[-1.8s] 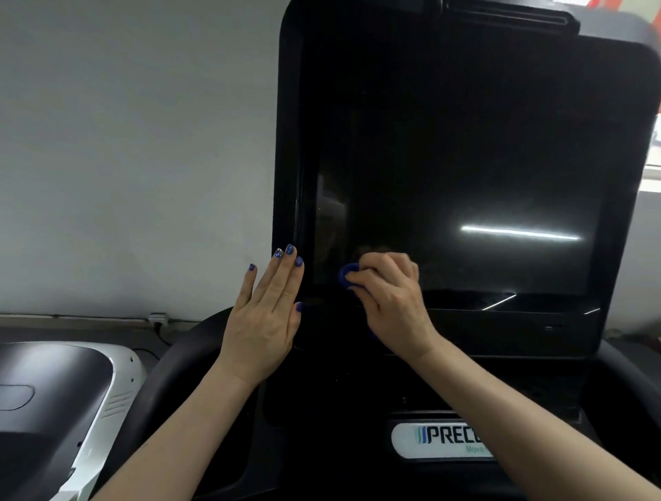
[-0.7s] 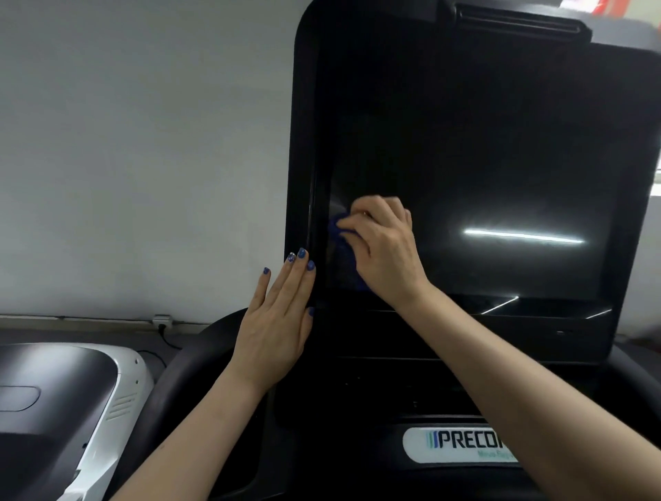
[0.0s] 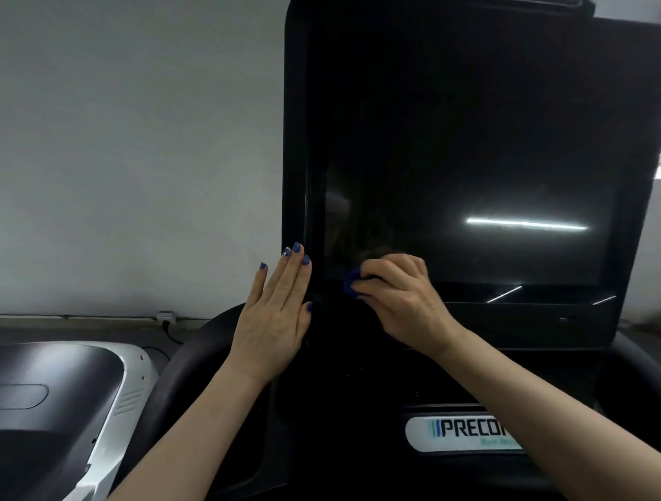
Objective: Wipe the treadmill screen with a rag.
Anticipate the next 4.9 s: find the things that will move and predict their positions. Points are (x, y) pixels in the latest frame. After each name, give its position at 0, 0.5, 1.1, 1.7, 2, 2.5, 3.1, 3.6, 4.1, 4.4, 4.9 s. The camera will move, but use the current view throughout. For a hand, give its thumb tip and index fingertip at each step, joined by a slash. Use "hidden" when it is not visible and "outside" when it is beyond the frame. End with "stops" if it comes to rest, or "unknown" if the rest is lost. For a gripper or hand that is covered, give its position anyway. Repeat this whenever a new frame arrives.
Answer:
blue rag: (351, 281) (345, 274) (344, 295) (416, 296) (443, 297) (488, 296) (568, 296) (575, 320) (555, 305) (549, 307) (564, 329)
left hand: (305, 295)/(300, 253) (305, 307)/(300, 263) (305, 311)/(298, 269) (329, 323)/(330, 280) (356, 328)/(361, 287) (382, 337)/(390, 296) (414, 334)/(425, 297) stops
right hand: (360, 286)/(355, 280) (353, 283)/(349, 276) (356, 301)/(349, 295) (426, 299)/(421, 297) (453, 297)/(448, 298) (502, 296)/(496, 297) (583, 297)/(575, 298) (587, 325)/(585, 325) (564, 309)/(560, 309) (562, 312)/(557, 310) (573, 332)/(574, 328)

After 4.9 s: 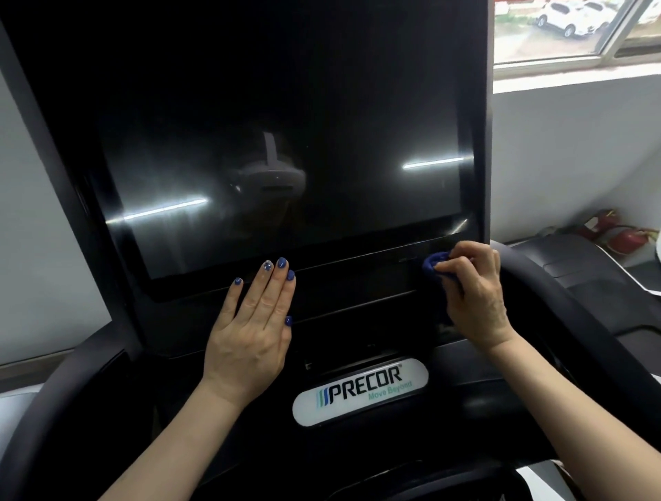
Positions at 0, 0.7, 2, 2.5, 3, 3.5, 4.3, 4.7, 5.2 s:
blue rag: (434, 264) (387, 281) (357, 276) (335, 276) (323, 290) (307, 308) (290, 304) (270, 289) (241, 298)
left hand: (281, 309)/(282, 267) (279, 313)/(281, 270) (196, 328)/(193, 281) (186, 332)/(178, 284) (171, 339)/(157, 291) (171, 339)/(156, 292) (161, 345)/(141, 298) (163, 344)/(143, 297) (153, 347)/(131, 299)
right hand: (443, 265)/(441, 262) (392, 291)/(393, 280) (362, 277)/(356, 264) (341, 273)/(339, 275) (327, 289)/(327, 288) (315, 307)/(311, 307) (296, 303)/(293, 305) (275, 289)/(275, 287) (245, 299)/(248, 294)

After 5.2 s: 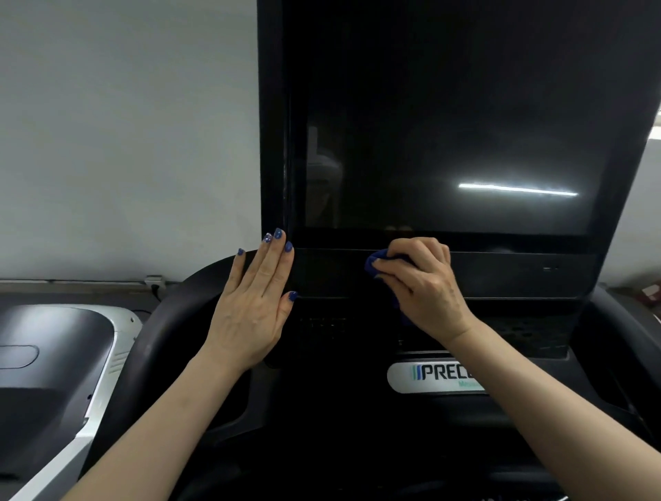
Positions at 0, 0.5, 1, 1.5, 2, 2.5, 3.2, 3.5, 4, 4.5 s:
blue rag: (374, 262) (339, 261) (327, 258) (303, 264) (346, 290) (318, 294) (284, 248) (284, 232) (283, 240) (288, 211)
left hand: (289, 286)/(283, 240) (290, 285)/(277, 239) (288, 285)/(278, 239) (283, 290)/(275, 246) (280, 299)/(271, 255) (274, 314)/(267, 268) (255, 330)/(242, 287) (268, 318)/(256, 276) (283, 300)/(268, 257) (286, 275)/(268, 232)
right hand: (380, 265)/(379, 261) (348, 265)/(346, 261) (333, 258)/(331, 256) (313, 267)/(309, 263) (352, 290)/(348, 286) (325, 295)/(320, 288) (280, 266)/(260, 261) (277, 238)/(264, 236) (275, 250)/(263, 214) (269, 187)/(260, 165)

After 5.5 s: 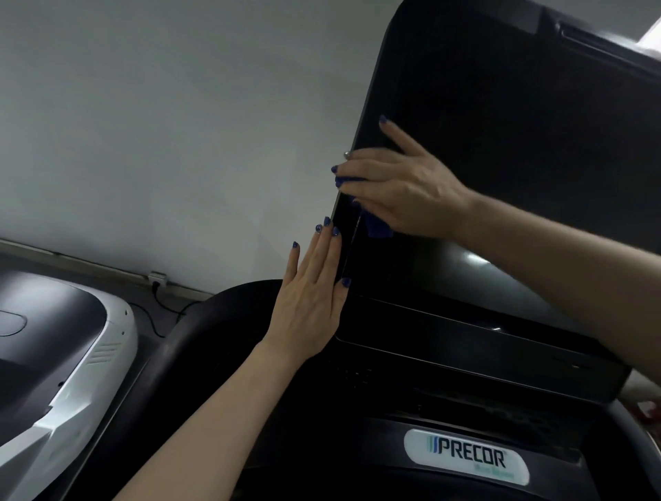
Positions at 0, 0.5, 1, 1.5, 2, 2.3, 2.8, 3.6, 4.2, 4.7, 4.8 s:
blue rag: (370, 215) (381, 164) (386, 158) (395, 116) (383, 115) (392, 77) (430, 35) (478, 49) (543, 54) (579, 82) (595, 87)
left hand: (341, 275)/(329, 232) (355, 227)/(343, 183) (358, 221)/(347, 180) (367, 192)/(361, 149) (375, 168)/(370, 123) (377, 163)/(372, 118) (394, 118)/(388, 67) (415, 85)/(418, 30) (510, 59)/outside (501, 65)/(508, 13) (500, 65)/(509, 12)
right hand: (359, 192)/(343, 180) (375, 133)/(359, 125) (378, 129)/(361, 122) (391, 85)/(375, 77) (388, 88)/(373, 82) (400, 44)/(387, 41) outside (497, 30)/(502, 1) (574, 24)/(552, 14) (601, 56)/(603, 32) (614, 65)/(618, 39)

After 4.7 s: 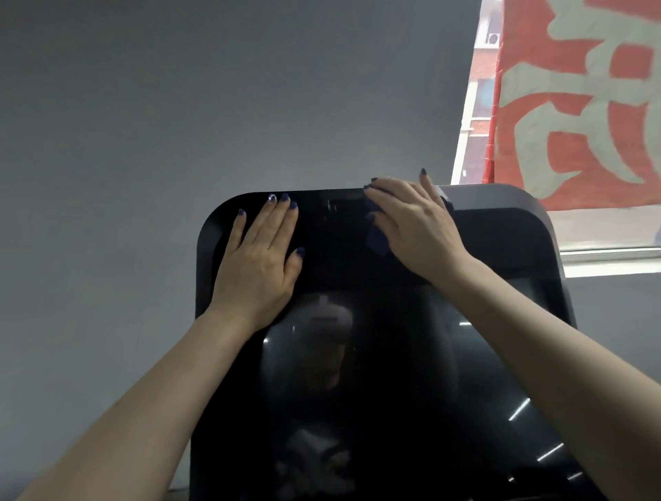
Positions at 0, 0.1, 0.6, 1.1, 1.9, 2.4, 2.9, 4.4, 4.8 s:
blue rag: (375, 229) (390, 228) (432, 219) (466, 223) (508, 222) (527, 258) (549, 303) (578, 431) (592, 482)
left hand: (297, 245)/(289, 205) (295, 247)/(289, 205) (322, 243)/(304, 197) (421, 232)/(399, 187) (449, 240)/(430, 195) (509, 249)/(489, 203) (530, 258)/(516, 212) (559, 335)/(568, 299) (573, 388)/(580, 347)
right hand: (376, 211)/(371, 191) (391, 212)/(386, 191) (435, 203)/(429, 183) (475, 205)/(457, 191) (520, 211)/(504, 190) (543, 251)/(547, 217) (565, 294)/(560, 256) (586, 430)/(581, 379) (598, 482)/(595, 426)

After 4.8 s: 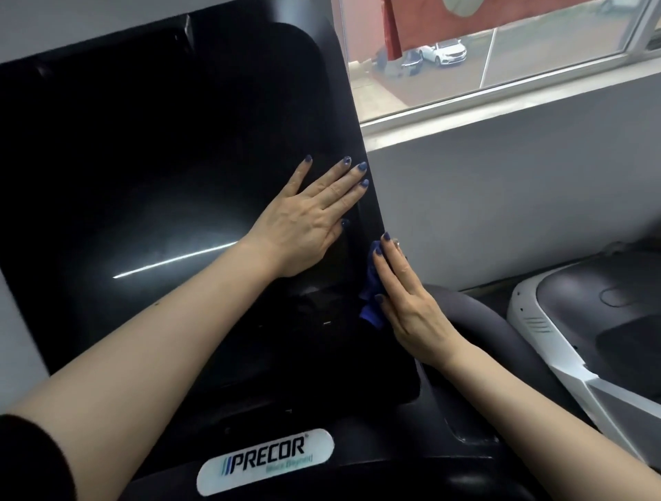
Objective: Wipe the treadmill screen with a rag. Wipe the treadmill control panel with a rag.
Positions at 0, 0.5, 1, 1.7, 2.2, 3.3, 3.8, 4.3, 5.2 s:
blue rag: (373, 291) (380, 310) (386, 332) (455, 365) (419, 349) (487, 413) (483, 444) (441, 460) (398, 453)
left hand: (343, 217)/(361, 177) (355, 278)/(373, 239) (353, 310)/(365, 270) (378, 427)/(382, 379) (388, 454)/(386, 407) (389, 473)/(385, 423) (389, 473)/(383, 423) (381, 473)/(379, 426) (332, 500)/(344, 441)
right hand: (383, 291)/(379, 247) (388, 307)/(387, 266) (394, 331)/(394, 294) (479, 378)/(456, 343) (422, 363)/(410, 328) (514, 423)/(479, 401) (534, 460)/(484, 446) (451, 462)/(423, 436) (399, 445)/(379, 423)

